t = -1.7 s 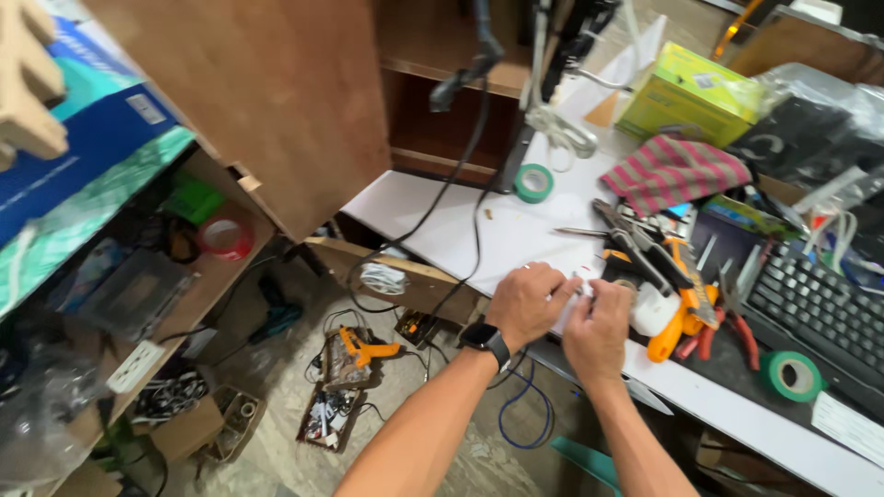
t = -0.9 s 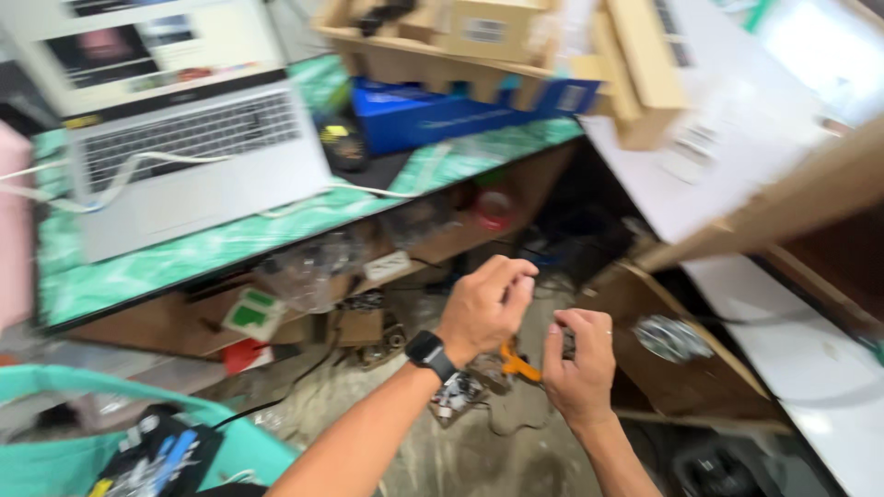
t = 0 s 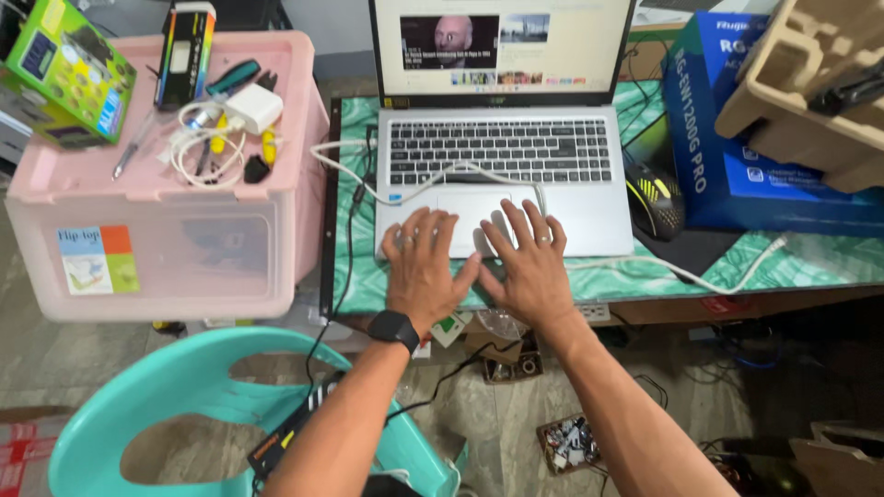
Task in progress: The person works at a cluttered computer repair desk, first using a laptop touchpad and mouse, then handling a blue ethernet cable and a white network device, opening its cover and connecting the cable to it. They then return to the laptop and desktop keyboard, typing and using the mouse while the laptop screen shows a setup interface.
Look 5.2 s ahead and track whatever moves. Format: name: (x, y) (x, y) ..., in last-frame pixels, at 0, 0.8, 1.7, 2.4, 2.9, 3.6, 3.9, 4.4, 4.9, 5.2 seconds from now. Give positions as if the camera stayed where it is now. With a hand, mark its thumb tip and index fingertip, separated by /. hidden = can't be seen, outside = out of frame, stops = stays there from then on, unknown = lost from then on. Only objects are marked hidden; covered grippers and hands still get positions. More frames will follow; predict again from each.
right hand: (481, 267)/(488, 227) (487, 258)/(502, 244) (493, 257)/(502, 239) (492, 257)/(499, 241) (496, 255)/(510, 223) (493, 254)/(508, 234) (494, 252)/(511, 232) (489, 257)/(494, 228) (507, 248)/(521, 227) (502, 252)/(508, 229)

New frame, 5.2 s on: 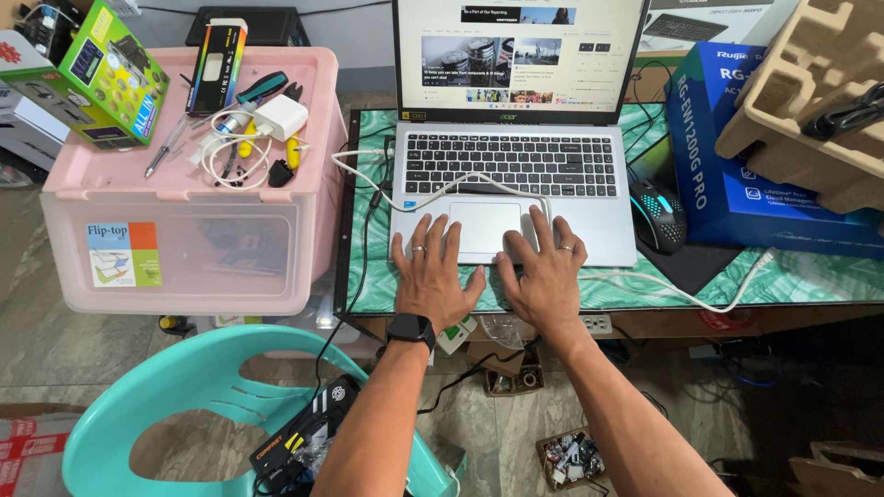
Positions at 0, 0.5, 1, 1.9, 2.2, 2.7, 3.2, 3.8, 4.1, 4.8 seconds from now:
left hand: (479, 271)/(454, 226) (479, 272)/(455, 227) (479, 272)/(456, 227) (480, 275)/(460, 230) (481, 273)/(462, 231) (475, 274)/(460, 233) (475, 274)/(454, 231) (473, 273)/(456, 228) (469, 268)/(438, 219) (468, 254)/(438, 209)
right hand: (501, 259)/(507, 239) (497, 262)/(507, 238) (497, 260)/(514, 218) (498, 262)/(513, 226) (549, 249)/(567, 224) (649, 249)/(680, 216) (664, 220)/(730, 205) (641, 238)/(661, 207) (639, 231)/(655, 203) (640, 230)/(655, 201)

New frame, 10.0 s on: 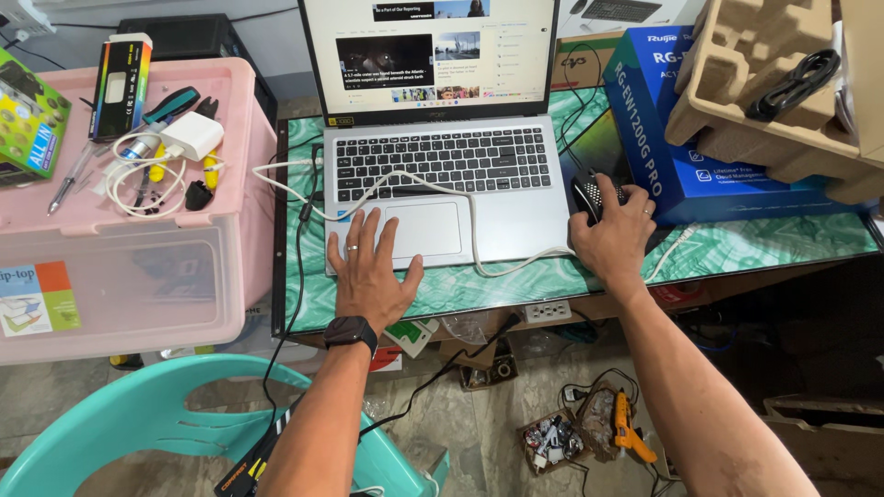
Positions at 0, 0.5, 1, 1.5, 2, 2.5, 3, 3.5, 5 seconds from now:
black backlit gaming mouse: (594, 195) (594, 196) (595, 196) (595, 195) (596, 195) (600, 199) (599, 197) (609, 209) (609, 209)
left hand: (417, 261)/(394, 222) (416, 261)/(394, 222) (418, 261)/(395, 221) (417, 262)/(394, 223) (416, 262)/(394, 222) (417, 265)/(396, 226) (414, 268)/(397, 233) (415, 273)/(404, 242) outside
right hand: (584, 216)/(600, 177) (584, 217)/(602, 179) (585, 216)/(605, 180) (583, 214)/(597, 178) (583, 214)/(596, 178) (584, 213)/(596, 180) (600, 204)/(620, 182) (670, 230)/(679, 216) outside

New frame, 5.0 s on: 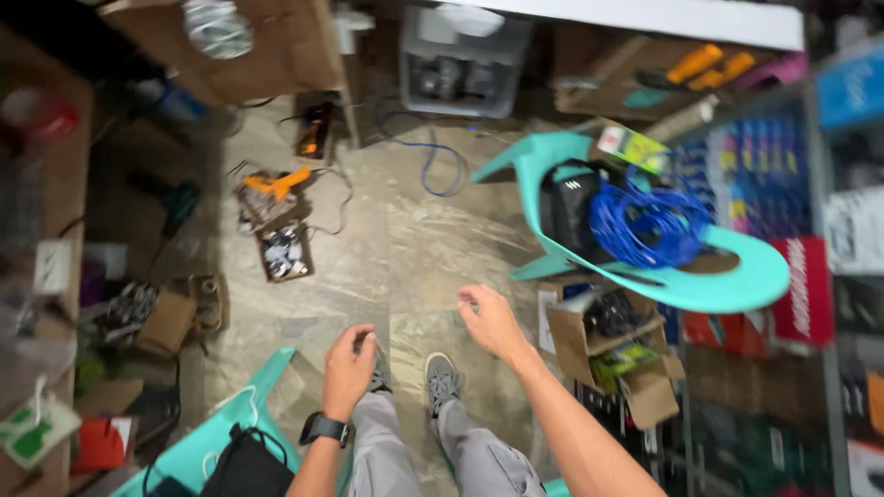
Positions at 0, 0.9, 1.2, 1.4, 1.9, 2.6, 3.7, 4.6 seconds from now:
coiled blue ethernet cable: (649, 224) (649, 224) (649, 224) (651, 224) (708, 193) (731, 174) (453, 128) (88, 225)
left hand: (371, 328)/(371, 321) (567, 239)/(563, 234) (615, 228)/(610, 224) (623, 216)/(616, 212) (650, 209)/(644, 204) (672, 183)/(664, 173) (402, 133)/(409, 156) outside
right hand: (456, 298)/(455, 285) (691, 227)/(687, 218) (622, 256)/(644, 220) (618, 247)/(632, 227) (751, 175)/(753, 185) (831, 150)/(822, 144) (481, 286)/(480, 221) (144, 340)/(117, 356)

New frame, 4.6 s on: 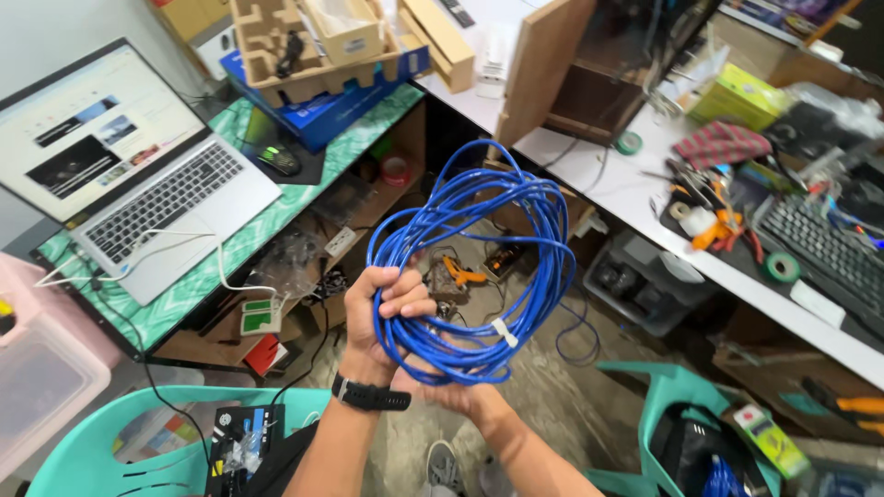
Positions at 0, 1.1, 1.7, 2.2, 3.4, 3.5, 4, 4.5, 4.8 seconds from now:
coiled blue ethernet cable: (470, 269) (411, 204) (410, 183) (411, 162) (422, 165) (420, 167) (430, 162) (429, 168) (425, 173)
small folded cardboard insert: hidden hidden (412, 51) (412, 51) (412, 51) (408, 47) (427, 27) (477, 19) (450, 55)
left hand: (391, 266)/(394, 277) (408, 162)/(409, 163) (423, 136)/(426, 146) (425, 133)/(422, 162) (430, 156)/(431, 169) (432, 157)/(432, 171) (431, 148)/(438, 155) (437, 152)/(445, 161) (439, 154)/(442, 162)
right hand: (440, 327)/(415, 324) (449, 167)/(437, 156) (481, 183)/(476, 189) (466, 132)/(470, 137) (408, 40)/(419, 35) (396, 46)/(409, 37) (443, 7)/(448, 4) (480, 6)/(485, 10) (484, 21)/(502, 25)

